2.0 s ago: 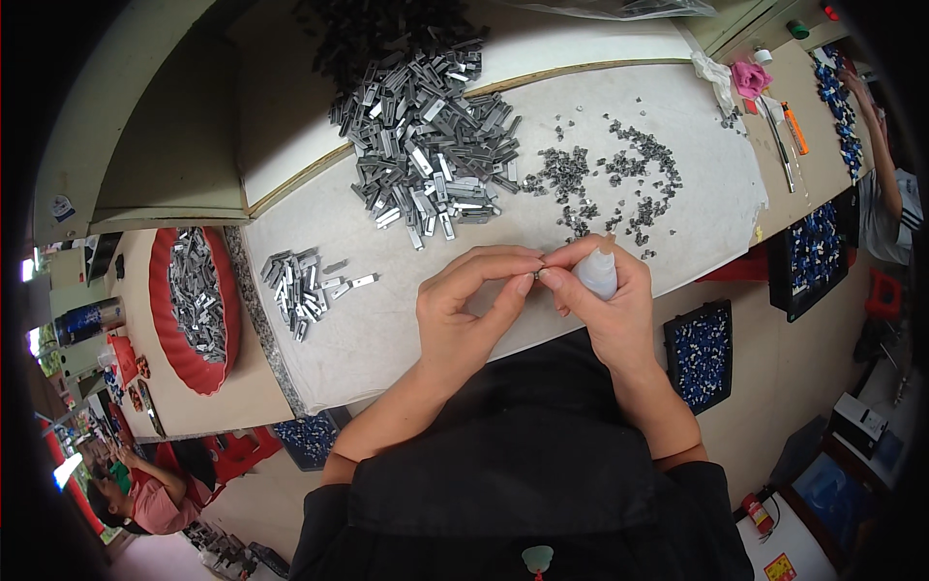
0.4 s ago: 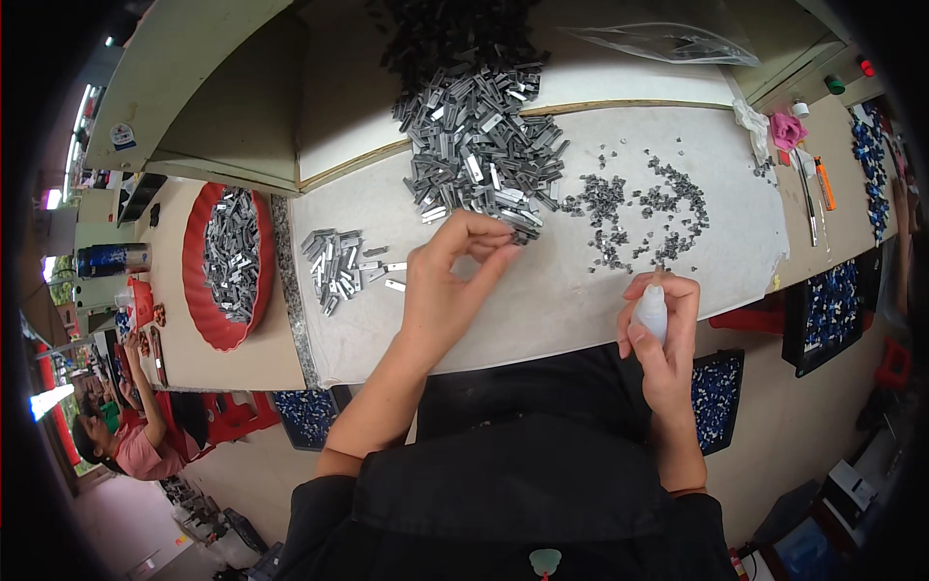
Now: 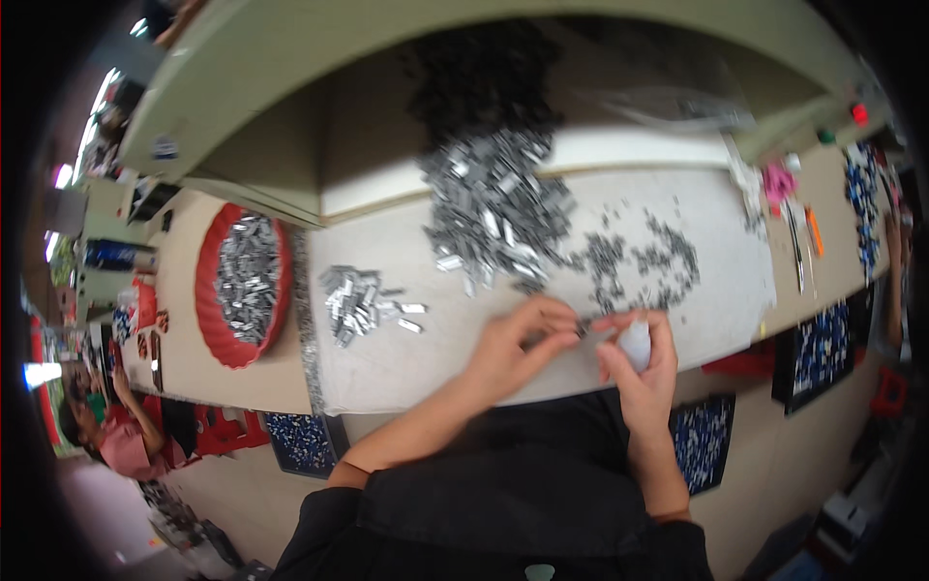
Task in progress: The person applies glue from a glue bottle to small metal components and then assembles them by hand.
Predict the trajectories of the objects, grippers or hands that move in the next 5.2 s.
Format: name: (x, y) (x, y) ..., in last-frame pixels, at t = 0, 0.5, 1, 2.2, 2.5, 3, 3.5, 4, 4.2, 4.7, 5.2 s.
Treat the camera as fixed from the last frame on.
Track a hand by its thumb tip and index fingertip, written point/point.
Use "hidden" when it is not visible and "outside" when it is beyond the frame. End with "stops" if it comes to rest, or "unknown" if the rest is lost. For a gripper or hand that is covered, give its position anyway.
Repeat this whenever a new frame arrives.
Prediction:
translucent glue bottle with needle tip: (634, 344) (632, 338) (609, 343) (664, 293) (666, 299) (669, 309) (672, 320) (659, 311) (659, 312) (672, 333) (687, 356)
rectangular metal shell: (581, 330) (591, 312) (588, 308) hidden hidden hidden hidden (599, 288) (591, 286) (595, 296) (598, 307)
left hand: (569, 334)/(572, 316) (579, 321)/(587, 303) (575, 303)/(589, 293) (616, 285)/(629, 272) (621, 294)/(632, 281) (624, 372)/(638, 351) (616, 354)/(632, 333) (585, 300)/(598, 277) (578, 291)/(592, 270) (607, 296)/(615, 282) (583, 313)/(595, 290)
right hand: (607, 347)/(625, 321) (600, 321)/(614, 314) (581, 326)/(589, 321) (614, 261)/(623, 251) (559, 244)/(568, 228) (628, 294)/(645, 275) (643, 322)/(655, 300) (637, 297)/(643, 294) (636, 301)/(645, 292) (633, 321)/(649, 300) (676, 367)/(696, 329)

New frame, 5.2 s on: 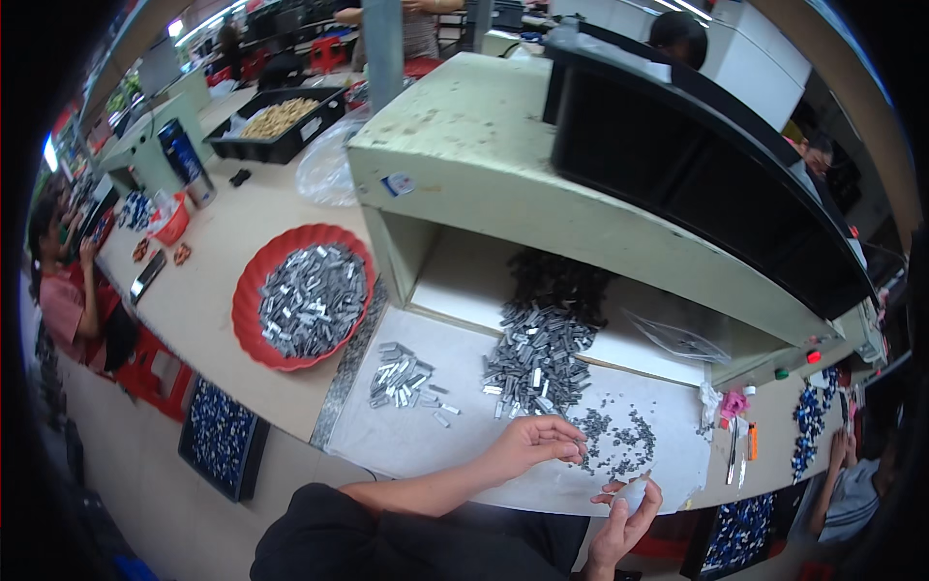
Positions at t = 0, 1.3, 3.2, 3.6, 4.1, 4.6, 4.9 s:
translucent glue bottle with needle tip: (633, 495) (635, 514) (598, 516) (635, 520) (647, 483) (601, 456) (602, 452)
rectangular metal shell: (582, 449) (573, 462) hidden (565, 456) (558, 454) (558, 470) (559, 472)
left hand: (571, 449)/(583, 437) (566, 466)/(577, 456) unknown
right hand: (624, 501)/(644, 480) (631, 521)/(656, 511) (566, 527)/(613, 515) (617, 527)/(656, 522) (631, 473)/(645, 465) (593, 452)/(598, 444) (592, 453)/(599, 444)

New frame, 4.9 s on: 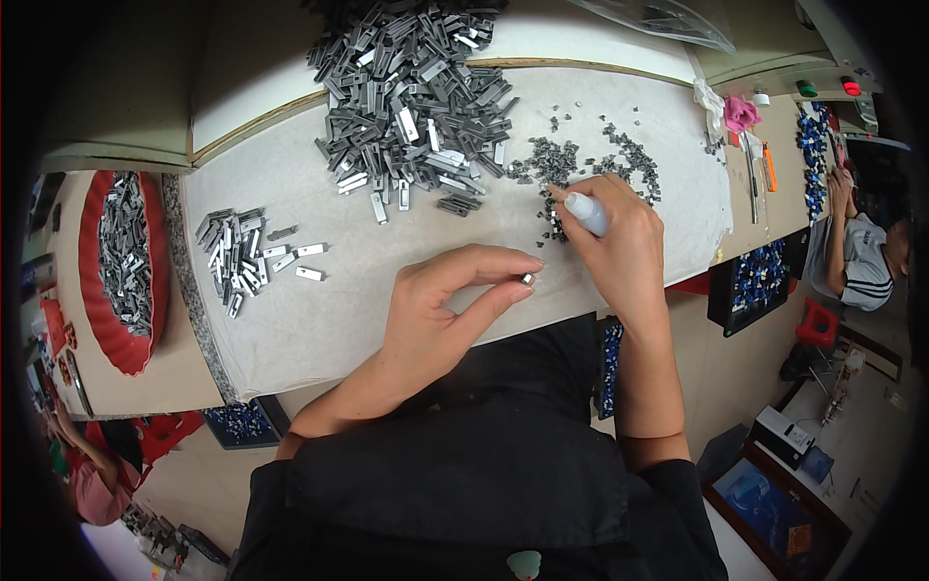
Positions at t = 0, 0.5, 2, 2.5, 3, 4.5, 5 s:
translucent glue bottle with needle tip: (585, 212) (585, 207) (580, 196) (560, 176) (558, 180) (571, 245) (554, 289)
rectangular metal shell: (528, 277) (528, 279) (455, 239) (444, 237) (432, 235) (500, 241) (442, 227)
tiny metal insert: hidden hidden hidden hidden hidden (506, 239) (515, 261)
left hand: (520, 288)/(530, 264) (513, 290)/(527, 268) (464, 259)/(455, 227) unknown
right hand: (570, 217)/(576, 200) (571, 212)/(580, 192) (554, 190)/(556, 179) (550, 187)/(551, 163) (547, 192)/(543, 169) (528, 255)/(532, 233) (549, 292)/(543, 277)

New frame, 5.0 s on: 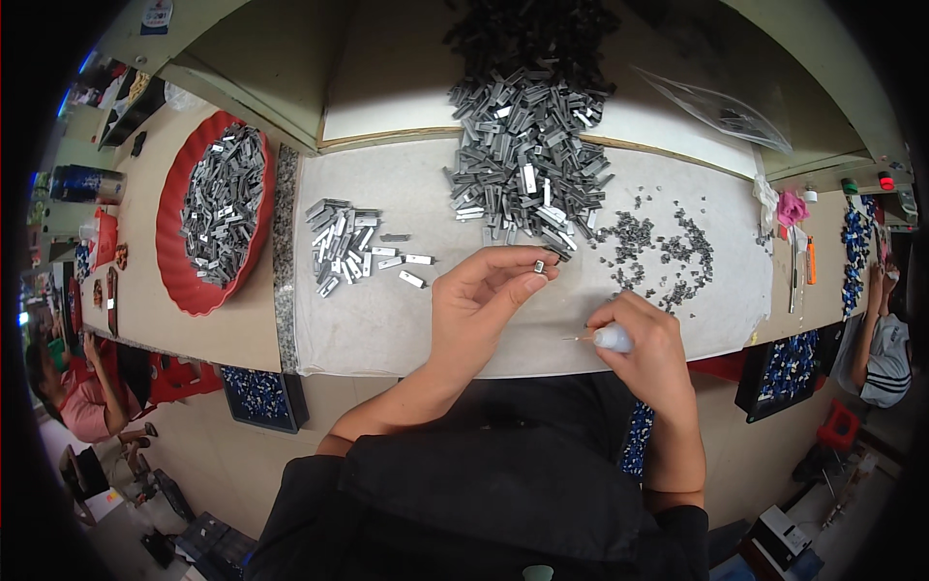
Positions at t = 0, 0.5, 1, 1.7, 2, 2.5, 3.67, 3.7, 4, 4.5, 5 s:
translucent glue bottle with needle tip: (611, 338) (635, 339) (631, 319) (625, 331) (636, 319) (641, 321) (625, 323) stops
rectangular metal shell: (539, 266) (560, 284) (584, 300) (583, 310) (581, 303) (578, 304) (568, 313) (568, 314) (572, 294) (570, 290) (572, 301)
left hand: (539, 280)/(540, 252) (550, 293)/(555, 271) (567, 306)/(582, 285) (566, 314)/(585, 296) (562, 310)/(579, 290) (561, 308)/(572, 295) (558, 315)/(568, 304) (557, 314)/(567, 303) (558, 298)/(570, 279) unknown
right hand: (606, 341)/(605, 326) (604, 340)/(611, 326) (605, 318)/(611, 303) (599, 326)/(608, 312) (594, 312)/(601, 303) (595, 309)/(601, 300) (576, 314)/(581, 314) (575, 313)/(579, 315) (587, 303)/(591, 298) stops

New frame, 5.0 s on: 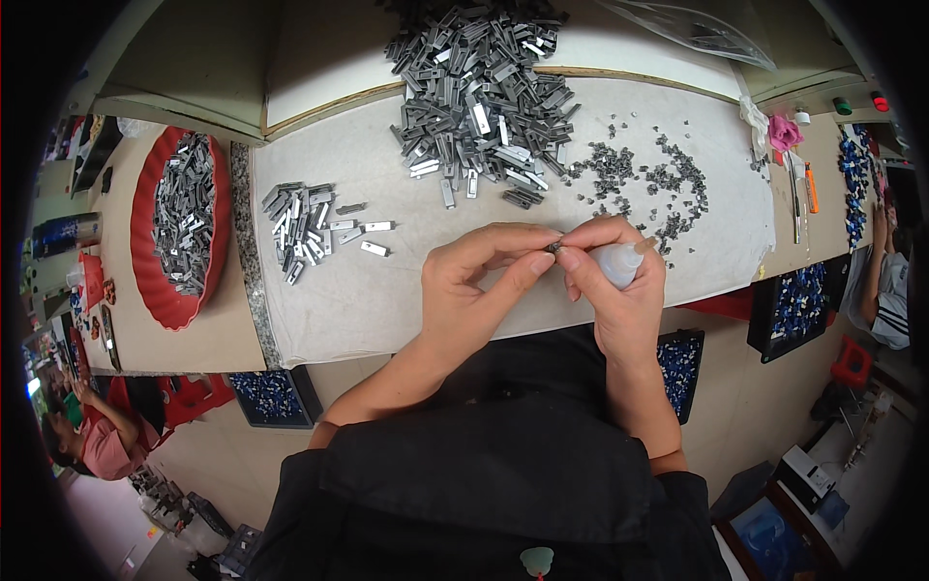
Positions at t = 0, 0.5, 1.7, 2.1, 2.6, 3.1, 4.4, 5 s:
translucent glue bottle with needle tip: (620, 263) (615, 273) (635, 291) (640, 299) (703, 325) (678, 363) (732, 302) (734, 239)
rectangular metal shell: (553, 250) (546, 256) hidden hidden (381, 238) stops
rectangular metal shell: hidden hidden hidden (452, 205) (594, 252) (592, 265) (584, 266) (585, 269)
left hand: (539, 258)/(546, 234) (536, 264)/(543, 246) (430, 201)/(438, 185) (434, 212)/(438, 198) (585, 267)/(600, 240) (579, 276)/(591, 252) (574, 279)/(584, 254) (576, 281)/(586, 258)
right hand: (563, 251)/(568, 245) (553, 259)/(560, 254) (601, 293)/(616, 246) (625, 318)/(641, 272) (685, 347)/(714, 301) (632, 387)/(698, 355) (706, 303)/(747, 288) (711, 223)/(715, 220)

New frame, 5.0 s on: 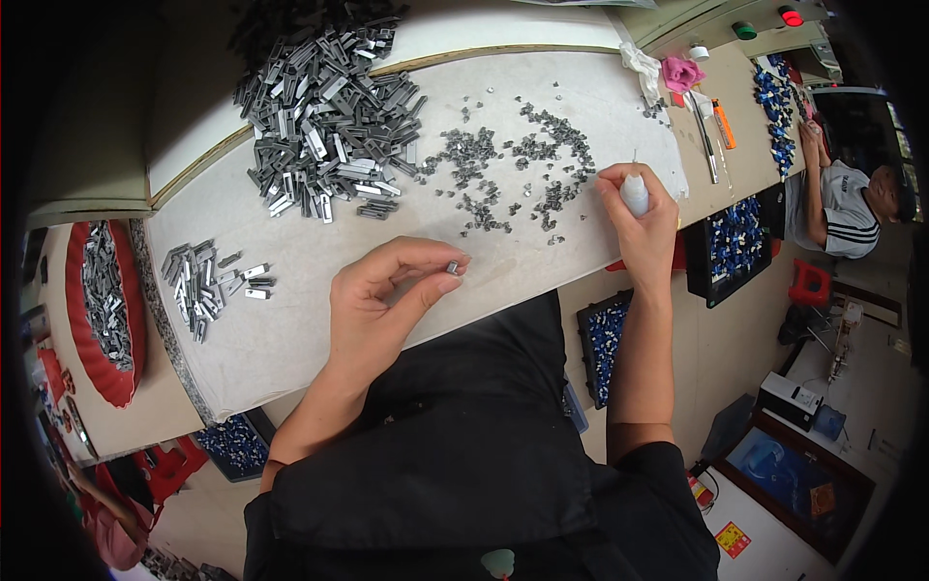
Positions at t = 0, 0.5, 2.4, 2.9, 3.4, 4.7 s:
translucent glue bottle with needle tip: (634, 193) (598, 169) (578, 155) (576, 155) (571, 228) (513, 266)
tiny metal insert: hidden hidden hidden hidden (510, 231) (455, 255)
left hand: (448, 282)/(453, 255) (447, 280)/(452, 255) (449, 281)/(454, 260) (449, 281)/(454, 260) (451, 276)/(449, 253) (433, 262)/(443, 240)
right hand: (603, 182)/(609, 179) (575, 166)/(582, 155) (571, 169)/(569, 145) (564, 164)/(565, 143) (524, 230)/(527, 217) (473, 266)/(472, 248)

